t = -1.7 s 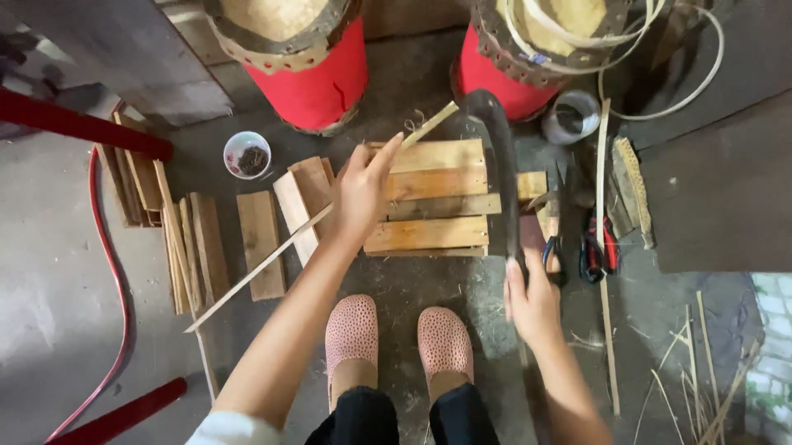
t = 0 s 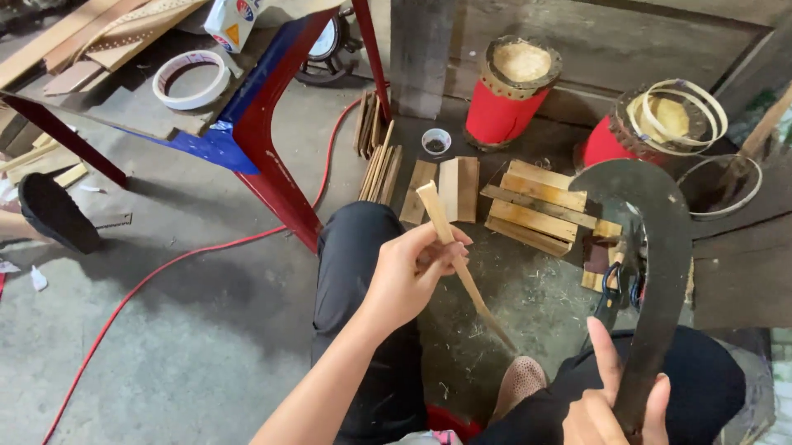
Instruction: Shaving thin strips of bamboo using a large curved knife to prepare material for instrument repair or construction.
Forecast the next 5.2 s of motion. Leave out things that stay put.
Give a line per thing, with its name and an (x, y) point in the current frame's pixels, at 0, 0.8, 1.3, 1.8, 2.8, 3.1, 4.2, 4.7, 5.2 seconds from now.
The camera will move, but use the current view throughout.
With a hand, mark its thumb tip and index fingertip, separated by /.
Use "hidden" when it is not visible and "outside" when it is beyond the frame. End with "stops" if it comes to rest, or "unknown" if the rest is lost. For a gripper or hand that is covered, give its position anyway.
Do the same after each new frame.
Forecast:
large curved knife: (653, 334) (523, 313) (515, 305) (520, 306) (537, 305) (535, 299) (561, 315) (672, 322) outside
long thin bamboo strip: (463, 272) (499, 250) (529, 267) (479, 260) (511, 247) (515, 265) (505, 255) (581, 295) (584, 198)
left hand: (459, 253)/(466, 243) (497, 262)/(520, 249) (490, 298)/(532, 266) (500, 298)/(531, 271) (505, 257)/(521, 241) (507, 281)/(527, 268) (524, 285)/(550, 275) (559, 298)/(580, 293) unknown
right hand: (667, 389)/(591, 330) (523, 356)/(544, 279) (515, 342)/(538, 275) (520, 342)/(534, 291) (542, 331)/(549, 271) (540, 323)/(545, 269) (587, 344)/(557, 299) (690, 375)/(649, 303) outside

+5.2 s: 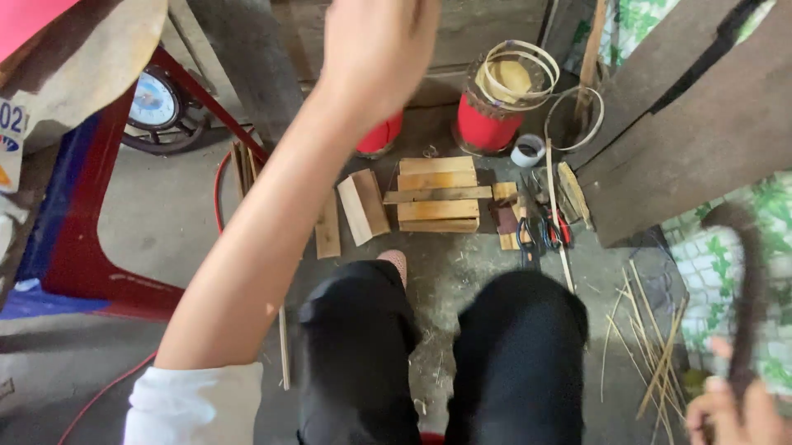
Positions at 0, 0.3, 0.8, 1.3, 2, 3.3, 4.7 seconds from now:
large curved knife: (746, 340) (632, 311) (520, 282) (491, 235) (461, 205) (460, 201) (474, 230)
long thin bamboo strip: (456, 164) (455, 121) (404, 195) (365, 225) (349, 218) (347, 208) (406, 189)
right hand: (717, 392)/(715, 356) (593, 371)/(586, 358) (508, 327)/(506, 318) (492, 255)/(487, 261) (463, 218)/(460, 222) (461, 210)/(459, 218) (465, 254)/(465, 253)

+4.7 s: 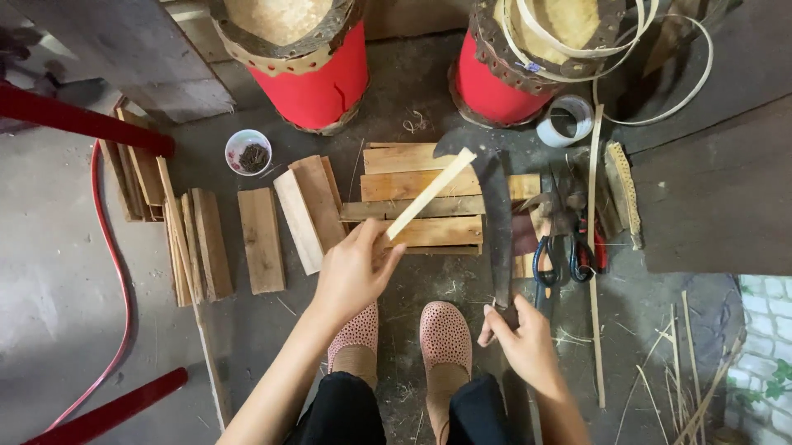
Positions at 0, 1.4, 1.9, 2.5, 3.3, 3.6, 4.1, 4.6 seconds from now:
large curved knife: (501, 272) outside outside outside outside outside outside outside
long thin bamboo strip: (396, 229) (352, 320) outside outside outside outside outside outside
left hand: (399, 249)/(382, 237) (355, 350)/(362, 323) outside outside outside outside outside outside
right hand: (489, 313)/(487, 309) outside/(773, 422) outside outside outside outside outside outside

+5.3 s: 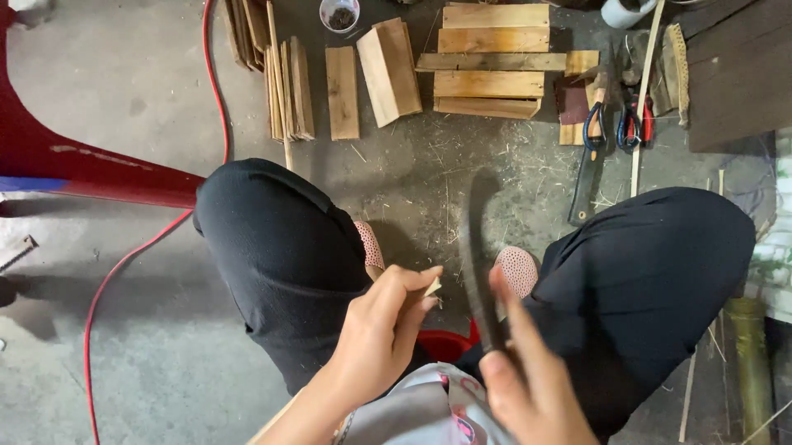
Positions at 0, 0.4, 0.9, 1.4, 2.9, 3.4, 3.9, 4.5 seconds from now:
large curved knife: (486, 321) (435, 345) (436, 342) (495, 311) (521, 284) (518, 301) (510, 293) (521, 288)
long thin bamboo strip: (365, 349) (322, 365) (301, 344) (303, 332) (279, 335) (272, 240) (260, 93) (331, 105)
left hand: (426, 301)/(433, 281) (413, 333)/(444, 287) (409, 329)/(425, 305) (418, 298)/(430, 288) (393, 310)/(405, 301) unknown
right hand: (489, 358)/(498, 281) (437, 391)/(456, 299) (438, 389)/(451, 298) (499, 360)/(499, 276) (524, 326)/(518, 256) (518, 308)/(516, 247) (516, 304)/(500, 252) (511, 298)/(478, 244)

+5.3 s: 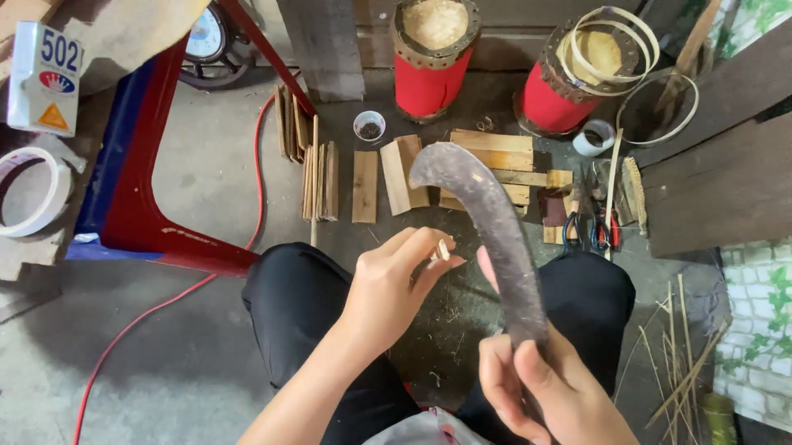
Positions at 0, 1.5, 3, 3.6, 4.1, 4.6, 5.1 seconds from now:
large curved knife: (525, 309) (566, 366) (636, 333) (707, 370) (727, 372) (736, 363) (685, 346)
long thin bamboo strip: (441, 253) (518, 315) (288, 202) (377, 289) (381, 293) (387, 293) (161, 209)
left hand: (450, 264)/(448, 244) (502, 318)/(516, 294) (226, 190)/(202, 179) (134, 275)/(134, 266) (156, 276)/(138, 275) (156, 269)/(141, 267) (54, 275)/(67, 240)
right hand: (528, 339)/(485, 270) (563, 399)/(536, 420) (632, 330)/(606, 278) (737, 334)/(662, 333) (684, 353)/(677, 352) (697, 352)/(686, 350) (667, 317)/(635, 298)

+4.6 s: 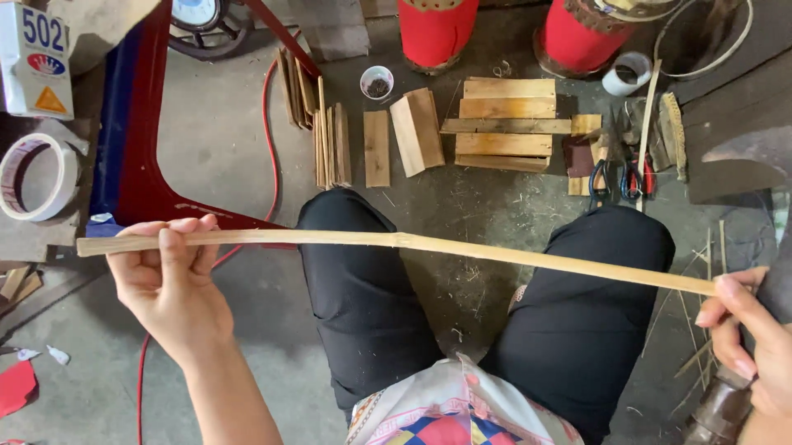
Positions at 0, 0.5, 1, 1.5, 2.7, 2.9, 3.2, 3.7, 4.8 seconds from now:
large curved knife: (777, 290) (719, 274) (565, 286) (580, 294) (613, 317) (616, 316) (620, 324) stops
long thin bamboo strip: (398, 241) (156, 163) (486, 226) (535, 239) (563, 248) (566, 250) (567, 253) (564, 250) (566, 257)
left hand: (169, 229)/(154, 228) (63, 231)/(69, 197) (494, 235)/(491, 221) (522, 245)/(529, 227) (544, 255)/(555, 231) (548, 254)/(556, 233) (548, 257)/(557, 237) (544, 261)/(556, 240) (546, 265)/(559, 244)
right hand: (733, 282)/(721, 282) (699, 245)/(663, 229) (597, 294)/(535, 242) (617, 307)/(551, 254) (644, 336)/(573, 362) (642, 337)/(572, 281) (650, 341)/(605, 404) (667, 343)/(604, 407) (645, 350)/(570, 319)

